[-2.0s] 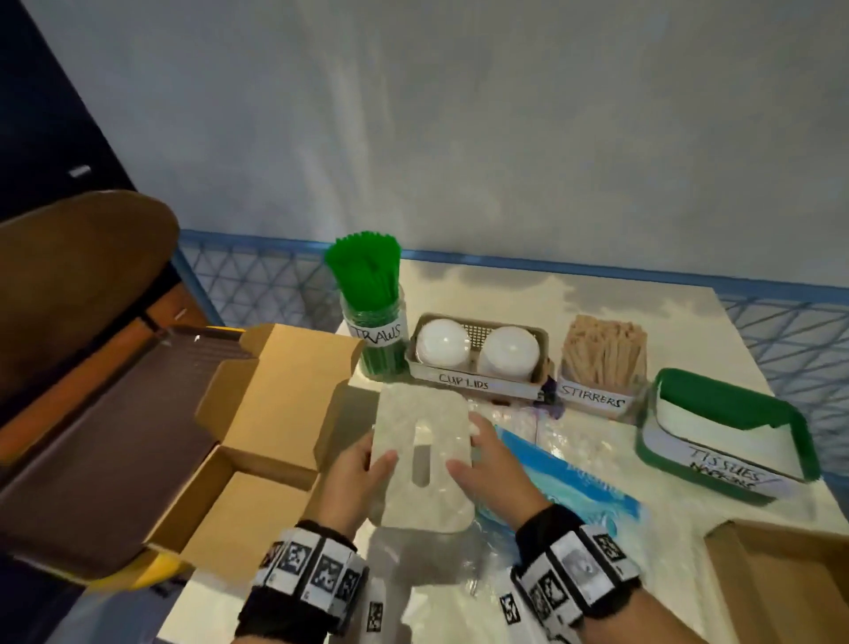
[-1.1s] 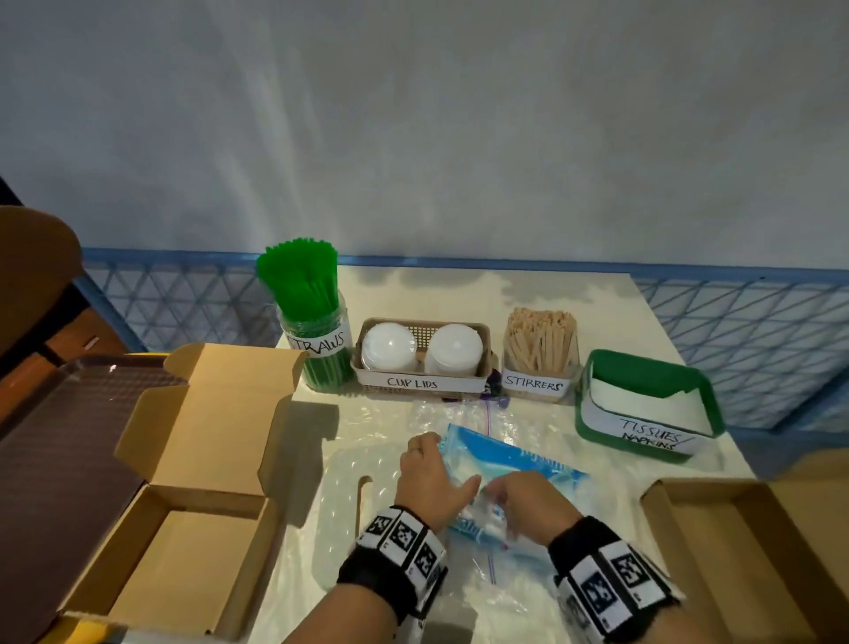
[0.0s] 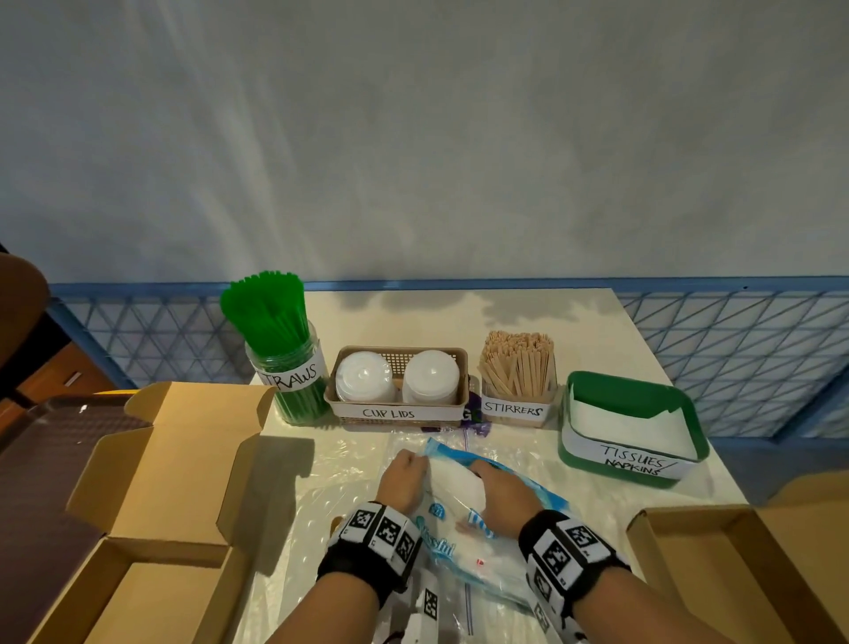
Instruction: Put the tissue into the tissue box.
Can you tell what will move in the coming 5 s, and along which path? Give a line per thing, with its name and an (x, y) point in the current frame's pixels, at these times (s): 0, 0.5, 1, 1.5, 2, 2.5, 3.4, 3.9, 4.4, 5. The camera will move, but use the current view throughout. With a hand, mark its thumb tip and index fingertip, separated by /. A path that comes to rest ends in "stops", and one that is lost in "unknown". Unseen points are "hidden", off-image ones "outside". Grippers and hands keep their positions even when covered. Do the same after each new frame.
blue and clear tissue package: (480, 524) (479, 519) (480, 516) (486, 517) (494, 530) (498, 504) stops
thick stack of white tissues: (455, 489) (472, 472) (508, 443) (561, 409) (622, 385) (590, 398) (669, 306) (640, 390) (643, 407) (636, 412)
left hand: (420, 463)/(421, 467) (429, 453)/(428, 463) (414, 465)/(410, 465) (412, 467)/(412, 466) (426, 472)/(407, 447) (584, 406)/(572, 330) (622, 310)/(599, 292) (594, 375)/(575, 374) (583, 413)/(615, 365) (588, 412)/(587, 391)
right hand: (479, 506)/(466, 469) (470, 484)/(475, 463) (513, 436)/(518, 412) (591, 401)/(587, 381) (660, 372)/(651, 345) (610, 374)/(593, 329) (716, 329)/(708, 329) (675, 394)/(693, 383) (674, 407)/(681, 396) (665, 418)/(678, 402)

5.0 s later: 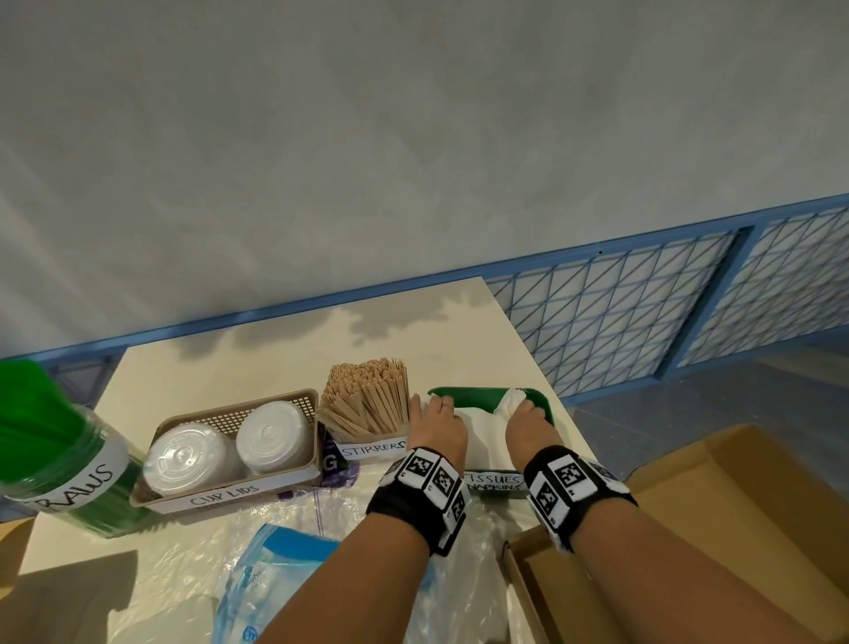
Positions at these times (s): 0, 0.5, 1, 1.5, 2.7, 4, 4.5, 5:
blue and clear tissue package: (281, 578) (281, 578) (326, 632) (316, 613) (260, 612) stops
thick stack of white tissues: (486, 433) (475, 458) stops
thin bunch of white tissues: hidden hidden hidden (300, 581) (460, 429) (478, 441) (488, 426) (501, 437)
left hand: (447, 436)/(448, 409) (458, 408)/(454, 395) (277, 585)/(295, 552) (235, 606)/(270, 526) (420, 368)/(415, 371) (449, 411)/(443, 383) (460, 429)/(457, 396) (457, 434)/(451, 416)
right hand: (523, 423)/(536, 400) (504, 414)/(525, 361) (322, 583)/(307, 579) (311, 591)/(308, 555) (449, 397)/(454, 364) (476, 417)/(467, 401) (495, 435)/(493, 406) (505, 431)/(500, 409)

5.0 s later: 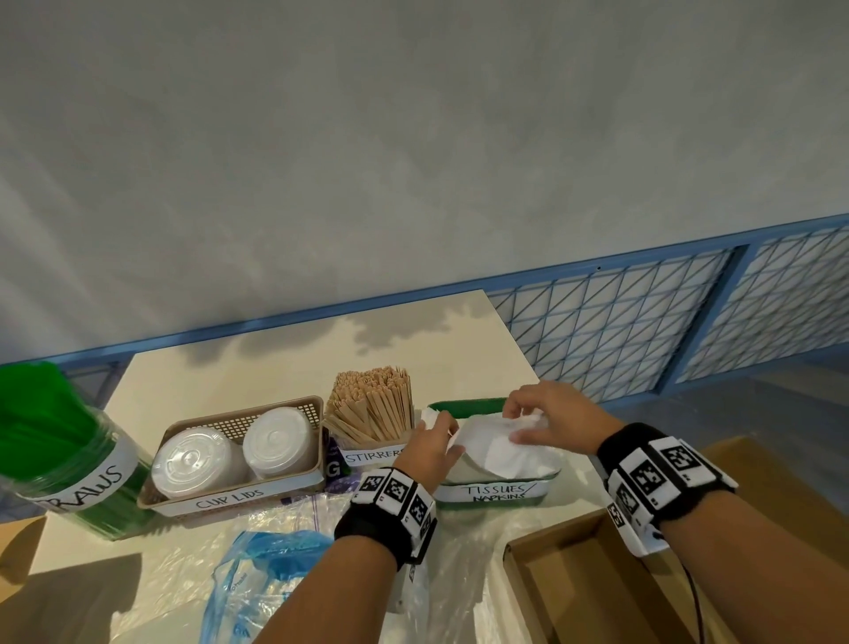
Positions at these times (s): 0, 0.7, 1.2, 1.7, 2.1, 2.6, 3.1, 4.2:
white slotted tissue box lid: (162, 627) (162, 627) (171, 631) (181, 634) (189, 637) (148, 494) (493, 398) (497, 429)
thin bunch of white tissues: (501, 445) (496, 444) (486, 445) (487, 444) (481, 442) (480, 446) hidden hidden
left hand: (459, 441)/(453, 424) (454, 443)/(450, 431) (453, 455)/(439, 443) (225, 533)/(201, 517) outside (170, 559)/(130, 537) (488, 460)/(521, 404) (513, 421)/(523, 421)
right hand: (506, 438)/(501, 417) (533, 455)/(532, 444) (516, 461)/(519, 433) (509, 435)/(506, 416) (504, 444)/(506, 414) (511, 455)/(502, 422) (550, 434)/(555, 429) (536, 422)/(529, 419)

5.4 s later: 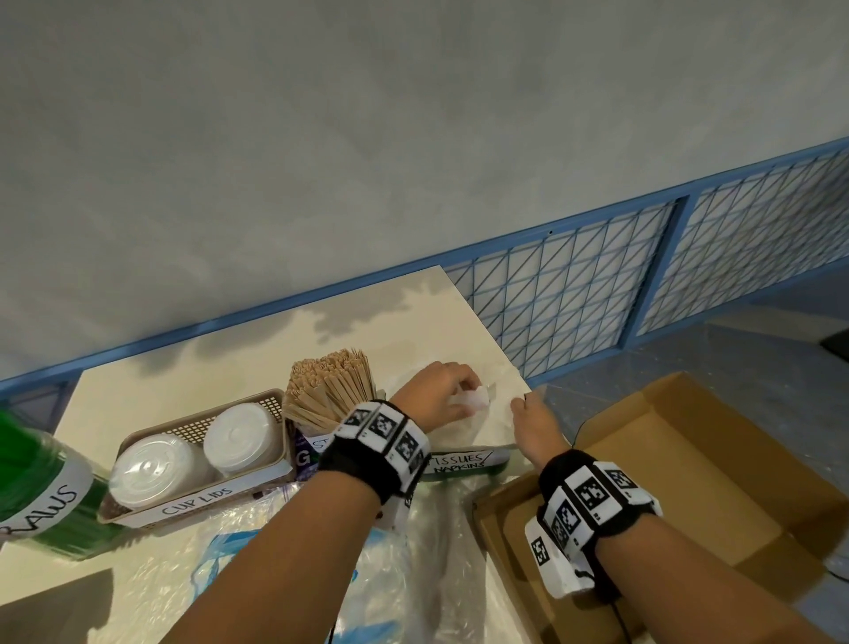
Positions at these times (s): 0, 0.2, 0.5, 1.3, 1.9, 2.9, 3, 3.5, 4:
white slotted tissue box lid: (467, 409) (466, 411) (468, 410) (465, 413) (464, 409) (448, 408) (447, 407) (450, 403) (448, 397)
thin bunch of white tissues: (472, 398) (470, 401) (476, 398) (472, 405) (481, 401) (441, 400) stops
left hand: (471, 403)/(477, 384) (439, 392)/(470, 389) (462, 404)/(458, 407) (455, 408)/(455, 410) (476, 391)/(476, 385) (433, 448)/(380, 391) (434, 453)/(378, 391) (431, 447)/(398, 390) (425, 440)/(408, 391)
right hand: (517, 399)/(516, 407) (515, 395)/(510, 407) (513, 398)/(509, 407) (514, 396)/(512, 405) (521, 398)/(524, 409) (506, 394)/(499, 412) (506, 395)/(508, 419) (507, 395)/(508, 389) (498, 395)/(507, 376)

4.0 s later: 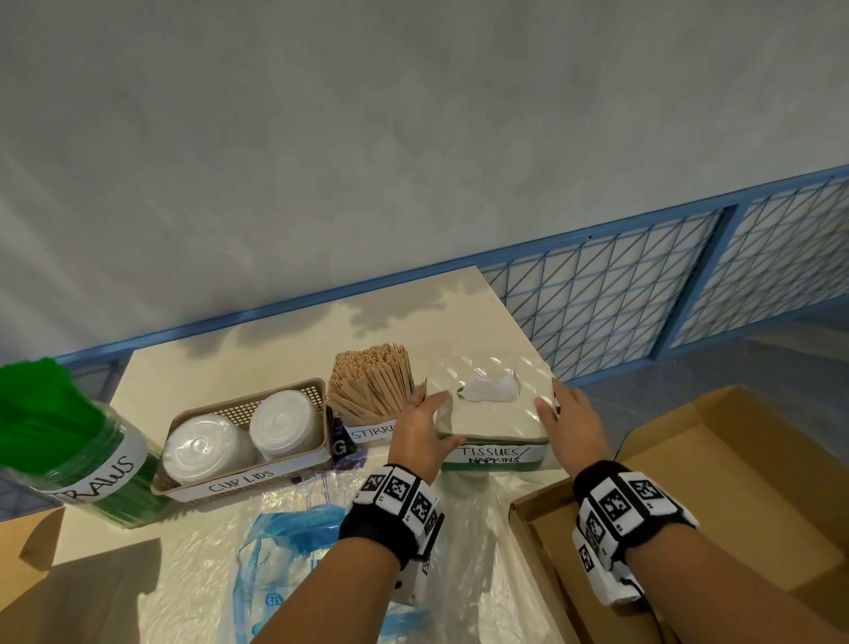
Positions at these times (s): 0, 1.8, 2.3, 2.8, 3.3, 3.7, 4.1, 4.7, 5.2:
white slotted tissue box lid: (490, 396) (485, 405) (492, 409) (492, 409) (492, 409) (488, 406) (481, 369) (481, 365) (475, 368)
thin bunch of white tissues: (490, 388) (490, 388) (492, 400) (490, 392) (493, 390) (476, 353) stops
green labeled tissue box: (492, 449) (492, 449) (492, 449) (492, 449) (492, 449) (494, 443) (489, 406) (477, 402) (480, 402)
left hand: (465, 438)/(449, 388) (480, 439)/(447, 397) (485, 410)/(477, 406) (473, 405)/(471, 389) (474, 387)/(467, 372) (446, 425)/(442, 418) (441, 398)/(436, 405) (385, 405)/(390, 392) (360, 426)/(368, 407)
right hand: (540, 398)/(549, 379) (534, 410)/(544, 373) (502, 405)/(514, 399) (503, 393)/(508, 386) (513, 395)/(517, 381) (523, 396)/(544, 404) (515, 382)/(538, 373) (461, 402)/(449, 367) (451, 404)/(426, 377)

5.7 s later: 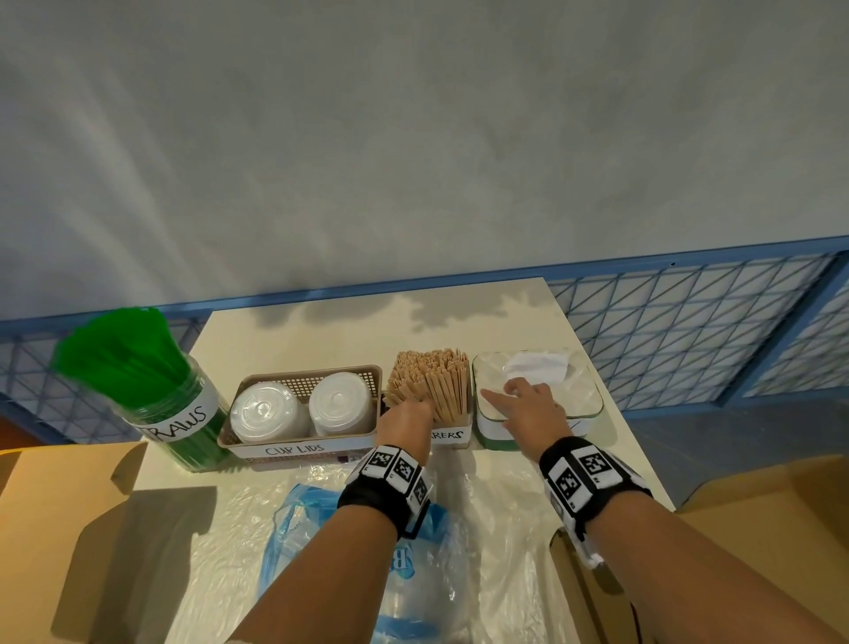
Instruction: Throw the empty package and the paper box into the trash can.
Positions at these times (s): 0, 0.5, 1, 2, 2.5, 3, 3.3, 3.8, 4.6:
blue and clear tissue package: (367, 560) (367, 560) (356, 580) (221, 596) (54, 581) (154, 632) (45, 577) (221, 622) (258, 611)
left hand: (417, 420)/(423, 411) (419, 423)/(425, 407) (323, 512)/(294, 479) (243, 493)/(267, 455) (106, 507)/(111, 519) (173, 582)/(180, 588) (75, 548)/(98, 537) (224, 573)/(230, 585) (272, 578)/(273, 563)
right hand: (509, 415)/(483, 385) (511, 414)/(483, 384) (408, 502)/(399, 479) (351, 486)/(347, 478) (347, 569)/(421, 517) (295, 495)/(324, 457) (331, 530)/(351, 536) (342, 545)/(425, 491) (294, 587)/(307, 554)

